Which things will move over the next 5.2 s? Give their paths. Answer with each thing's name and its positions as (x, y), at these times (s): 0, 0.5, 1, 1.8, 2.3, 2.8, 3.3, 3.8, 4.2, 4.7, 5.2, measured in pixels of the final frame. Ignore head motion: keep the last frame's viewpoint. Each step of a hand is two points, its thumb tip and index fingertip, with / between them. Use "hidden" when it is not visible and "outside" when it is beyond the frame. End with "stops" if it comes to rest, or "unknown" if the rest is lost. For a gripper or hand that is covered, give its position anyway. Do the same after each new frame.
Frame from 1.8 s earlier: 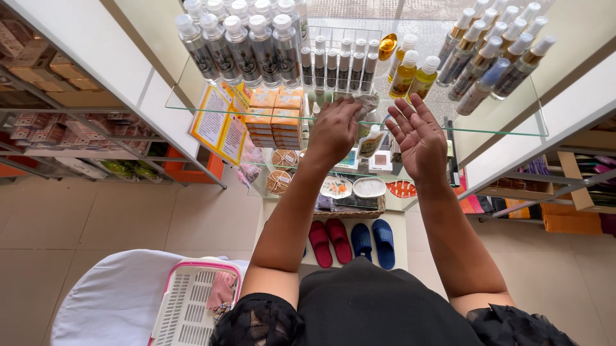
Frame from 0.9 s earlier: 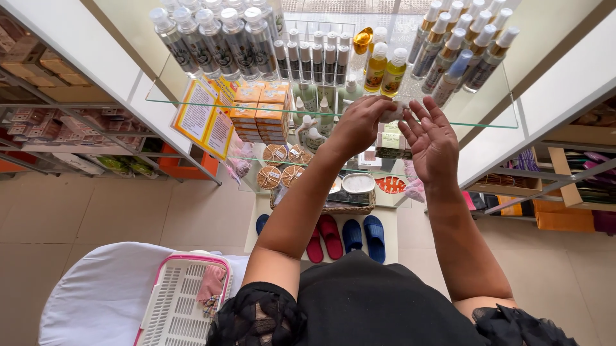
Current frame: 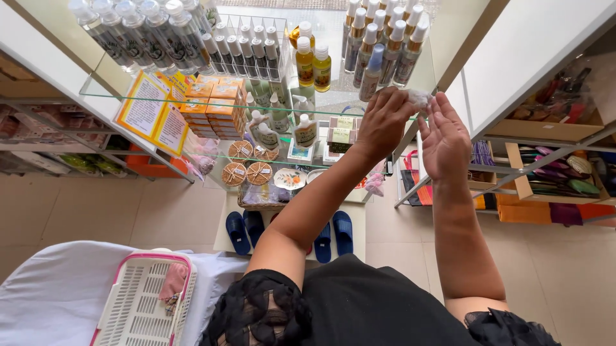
white cloth: (414, 100) (394, 100) stops
clear bottle with white cap and silver label: (190, 38) (190, 38) (190, 38) (199, 31) (191, 29) (155, 49) (121, 61) (120, 54) (123, 50) (101, 45) (101, 42)
left hand: (409, 106)/(412, 111) (301, 112)/(303, 109) (127, 109)/(127, 103) (160, 63)/(167, 50) (160, 58)/(164, 45) (177, 90)/(145, 54) (134, 104)/(115, 77) (130, 91)/(109, 64) (125, 81)/(106, 55) (108, 73)/(91, 51) (115, 72)/(93, 48)
right hand: (438, 116)/(442, 93) (349, 125)/(346, 97) (203, 95)/(193, 68) (193, 22)/outside (180, 14)/outside (149, 31)/(140, 5) (134, 80)/(117, 34) (132, 103)/(130, 67) (133, 91)/(134, 65) (112, 82)/(115, 52) (113, 80)/(112, 51)

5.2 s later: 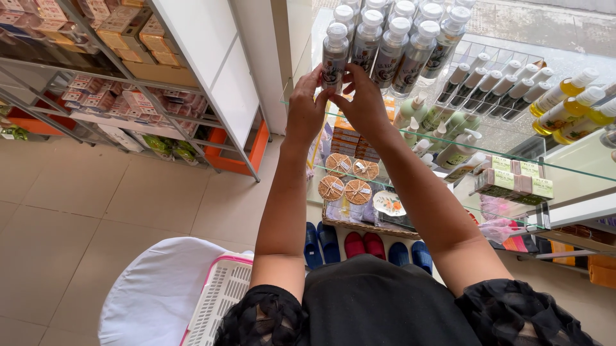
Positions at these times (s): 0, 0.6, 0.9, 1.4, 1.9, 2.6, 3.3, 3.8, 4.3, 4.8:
clear bottle with white cap and silver label: (445, 44) (445, 44) (445, 44) (446, 37) (484, 16) (363, 74) (356, 55) stops
left hand: (332, 90)/(321, 64) (332, 81)/(327, 62) (420, 84)/(425, 64) (437, 76)/(438, 43) (432, 76)/(437, 42) (351, 105)/(346, 81) (355, 97)/(356, 79) (388, 85)/(394, 72) (456, 43)/(455, 19) (449, 48)/(450, 23)
right hand: (331, 98)/(342, 69) (364, 98)/(368, 71) (453, 40)/(458, 24) (434, 28)/(448, 4) outside (364, 63)/(372, 40) (364, 88)/(364, 77) (418, 66)/(420, 54) (465, 13)/outside (445, 4)/outside

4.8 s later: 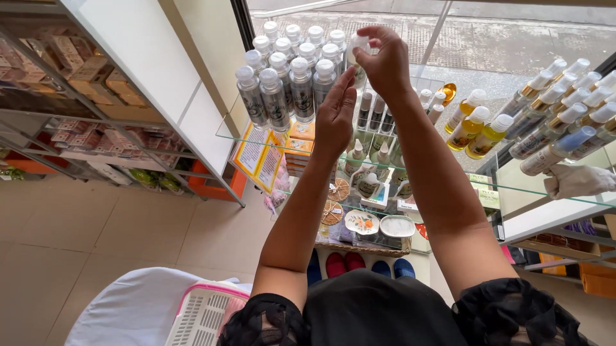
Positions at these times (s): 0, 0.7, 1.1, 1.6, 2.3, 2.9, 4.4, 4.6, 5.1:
clear bottle with white cap and pale floral label: (357, 62) (322, 109) (298, 117) (299, 113) (305, 109) stops
left hand: (353, 93)/(353, 70) (315, 138)/(316, 118) (296, 146)/(298, 128) (297, 149)/(298, 132) (298, 151)/(302, 135) (270, 146)/(254, 127) (293, 143)/(285, 127) (320, 152)/(320, 138) (354, 203)/(357, 202)
right hand: (355, 51)/(359, 34) (324, 107)/(331, 87) (298, 109)/(300, 93) (314, 123)/(315, 106) (312, 135)/(315, 119) (305, 136)/(307, 128) (343, 131)/(334, 126) (359, 137)/(349, 126) (414, 180)/(401, 171)

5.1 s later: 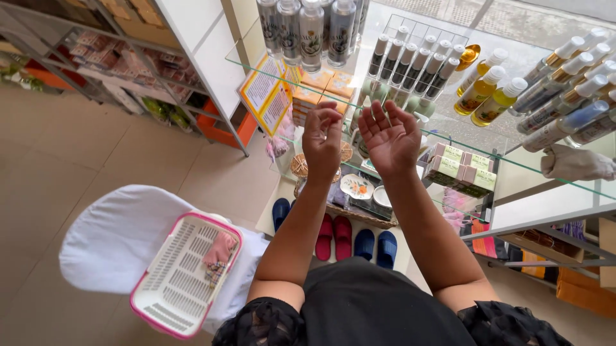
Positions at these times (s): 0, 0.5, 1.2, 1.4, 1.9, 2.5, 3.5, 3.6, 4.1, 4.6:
clear acrylic rack of slim dark bottles: (414, 63) (414, 63) (414, 63) (414, 63) (414, 63) (414, 63) (414, 63) (414, 63) (402, 60) (401, 62)
left hand: (340, 120)/(343, 117) (314, 179)/(306, 177) (177, 269)/(173, 264) (154, 281)/(149, 276) (208, 258)/(204, 259) (317, 204)/(320, 203) (359, 55)/(355, 53) (361, 53)/(357, 52) (358, 51)/(351, 49) (467, 93)/(460, 71)
right hand: (400, 111)/(391, 103) (345, 154)/(337, 150) (235, 227)/(227, 225) (220, 235)/(214, 232) (259, 226)/(254, 223) (377, 196)/(373, 188) (453, 86)/(446, 78) (454, 85)/(443, 78) (453, 77)/(437, 70) (489, 116)/(536, 92)

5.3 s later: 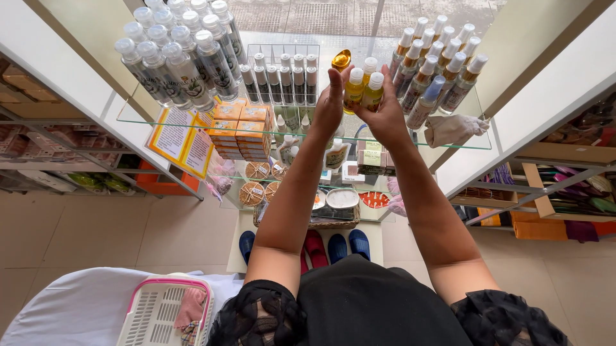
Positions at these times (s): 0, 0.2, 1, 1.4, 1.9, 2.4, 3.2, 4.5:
bunch of small yellow oil bottles: (364, 89) (366, 90) (355, 115) (329, 152) (299, 230) (223, 287) outside (168, 338)
plaid cloth: (189, 333) (189, 333) (189, 333) (189, 333) (189, 333) (189, 333) (189, 333) outside
left hand: (330, 71)/(354, 65) (345, 80)/(356, 69) (331, 117)/(335, 95) (302, 163)/(300, 135) (269, 248)/(268, 228) (182, 325)/(182, 302) outside outside
right hand: (351, 108)/(387, 64) (356, 109)/(382, 66) (334, 128)/(346, 104) (298, 165)/(307, 147) (276, 251)/(279, 238) (198, 309)/(194, 289) outside outside/(193, 342)

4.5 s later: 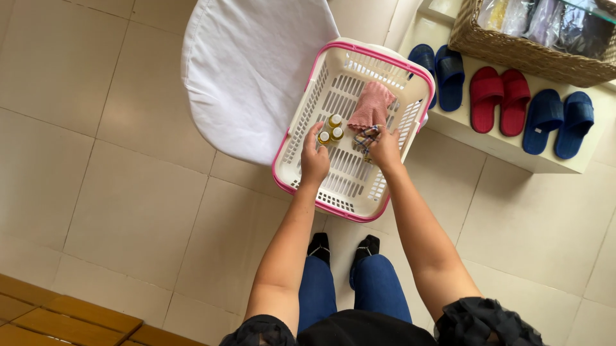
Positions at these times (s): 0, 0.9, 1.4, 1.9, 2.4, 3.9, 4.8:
plaid cloth: (366, 139) (378, 150) (427, 170) outside outside hidden hidden
left hand: (321, 150)/(322, 121) (362, 155)/(365, 146) (410, 145)/(409, 134) outside outside unknown
right hand: (375, 142)/(377, 127) (389, 166)/(396, 148) (452, 154)/(462, 137) outside outside unknown

